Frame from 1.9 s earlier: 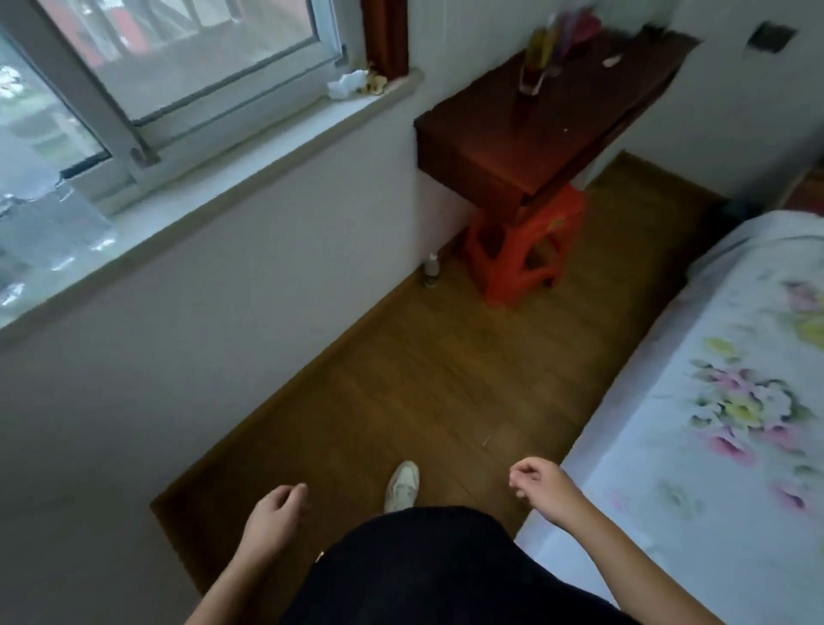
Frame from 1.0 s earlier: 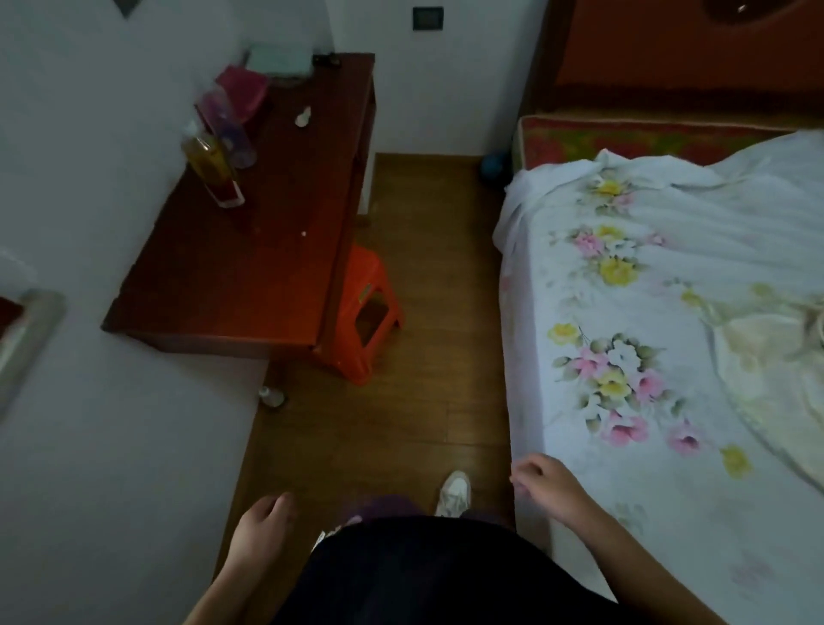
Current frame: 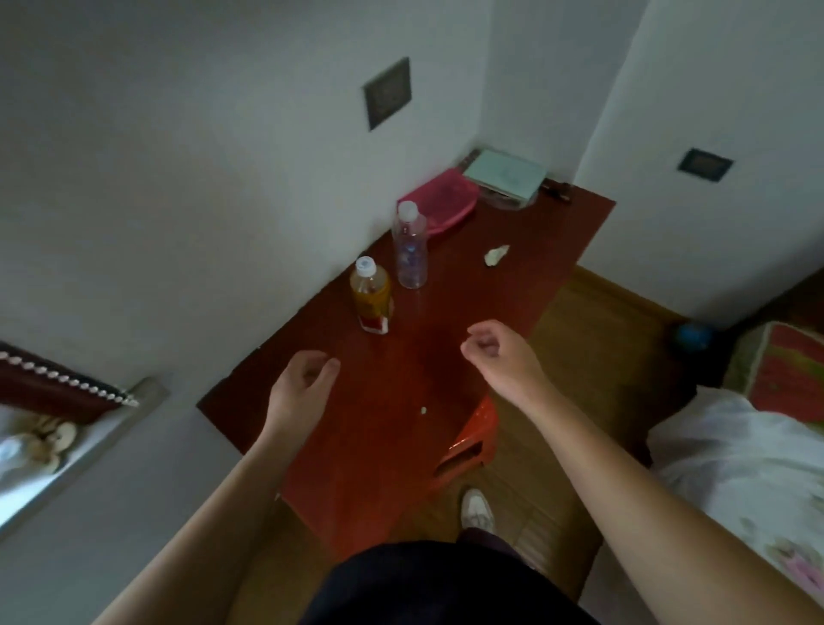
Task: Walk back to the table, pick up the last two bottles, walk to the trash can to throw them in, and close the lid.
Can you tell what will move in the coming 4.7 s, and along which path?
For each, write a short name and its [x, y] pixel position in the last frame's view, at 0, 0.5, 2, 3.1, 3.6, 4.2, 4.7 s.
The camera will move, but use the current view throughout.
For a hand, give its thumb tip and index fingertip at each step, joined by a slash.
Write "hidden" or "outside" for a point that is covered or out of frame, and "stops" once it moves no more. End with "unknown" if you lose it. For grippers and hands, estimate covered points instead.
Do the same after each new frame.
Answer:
amber tea bottle with red label: [372, 298] [372, 298] outside outside hidden hidden hidden
clear water bottle with white cap: [409, 247] [409, 247] outside outside hidden hidden hidden
left hand: [335, 360]/[331, 357] [404, 308]/[347, 293] outside outside unknown
right hand: [462, 343]/[465, 332] [436, 268]/[448, 248] outside outside unknown

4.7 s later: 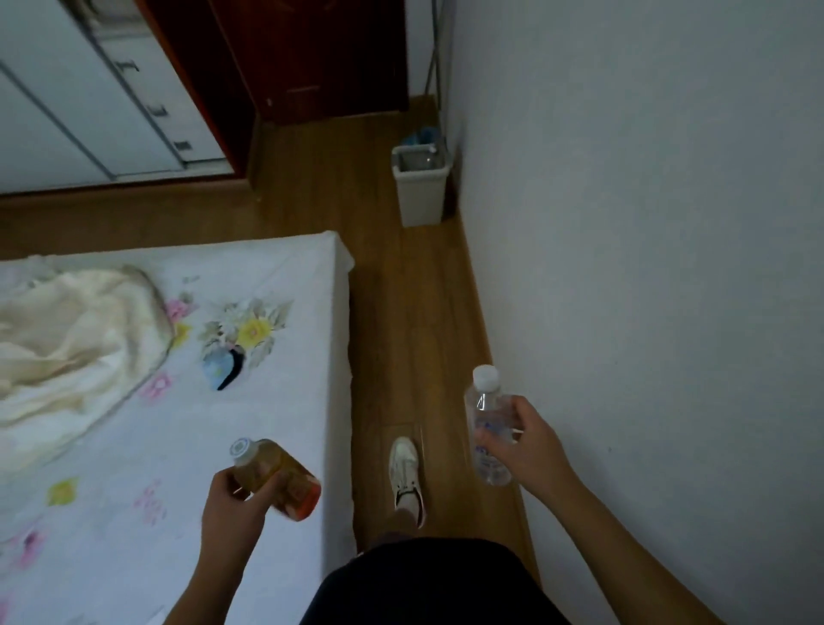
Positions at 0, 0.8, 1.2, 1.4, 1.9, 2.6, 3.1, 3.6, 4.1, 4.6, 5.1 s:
amber tea bottle with red label: [277, 478] [309, 142] [281, 83] [281, 58] outside outside [413, 48] [419, 108] stops
clear water bottle with white cap: [491, 428] [450, 176] [382, 71] [381, 56] [404, 30] [420, 37] [413, 88] [416, 130] [423, 120] [421, 128] [414, 137]
left hand: [287, 472]/[259, 471] [313, 186]/[292, 190] [285, 134]/[268, 141] [286, 107]/[272, 115] [343, 30]/[336, 33] [394, 21]/[393, 21] [411, 90]/[416, 92] [412, 146]/[419, 142] [411, 138]/[411, 142] [394, 127]/[393, 132] [395, 132]/[393, 138]
right hand: [471, 429]/[489, 404] [446, 199]/[456, 191] [377, 92]/[385, 87] [375, 75]/[387, 76] [403, 55]/[415, 55] [415, 59]/[428, 70] [409, 107]/[421, 113] [415, 144]/[425, 152] [421, 136]/[435, 143] [418, 143]/[432, 148] [414, 151]/[420, 159]

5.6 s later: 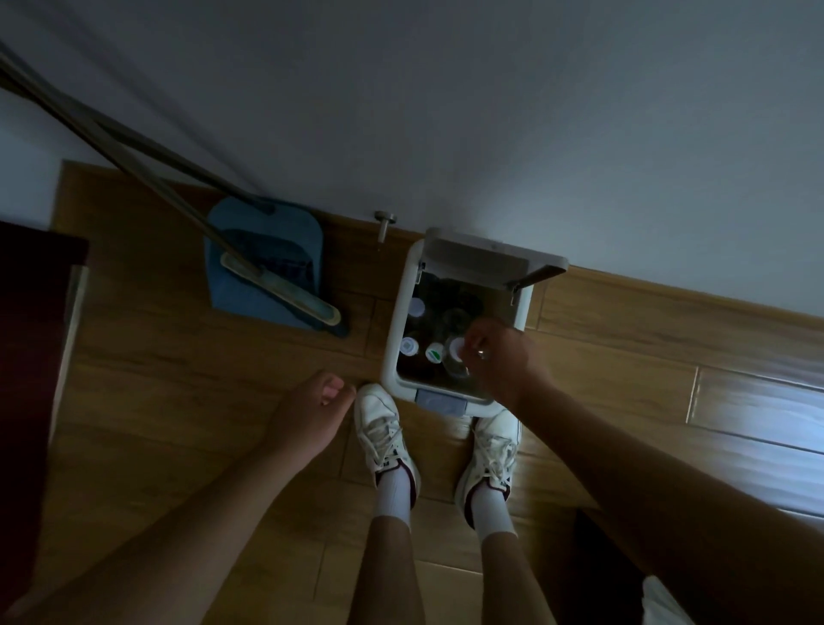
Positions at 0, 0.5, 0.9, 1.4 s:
clear water bottle with white cap: [457, 357] [446, 325] [446, 325] hidden
gray trash can lid: [493, 260] [493, 260] [482, 247] [459, 330]
left hand: [351, 380]/[346, 382] [343, 394]/[337, 395] [322, 389]/[316, 385] [296, 471]/[295, 468]
right hand: [458, 348]/[465, 348] [464, 315]/[460, 325] [504, 252]/[497, 217] [439, 405]/[443, 367]

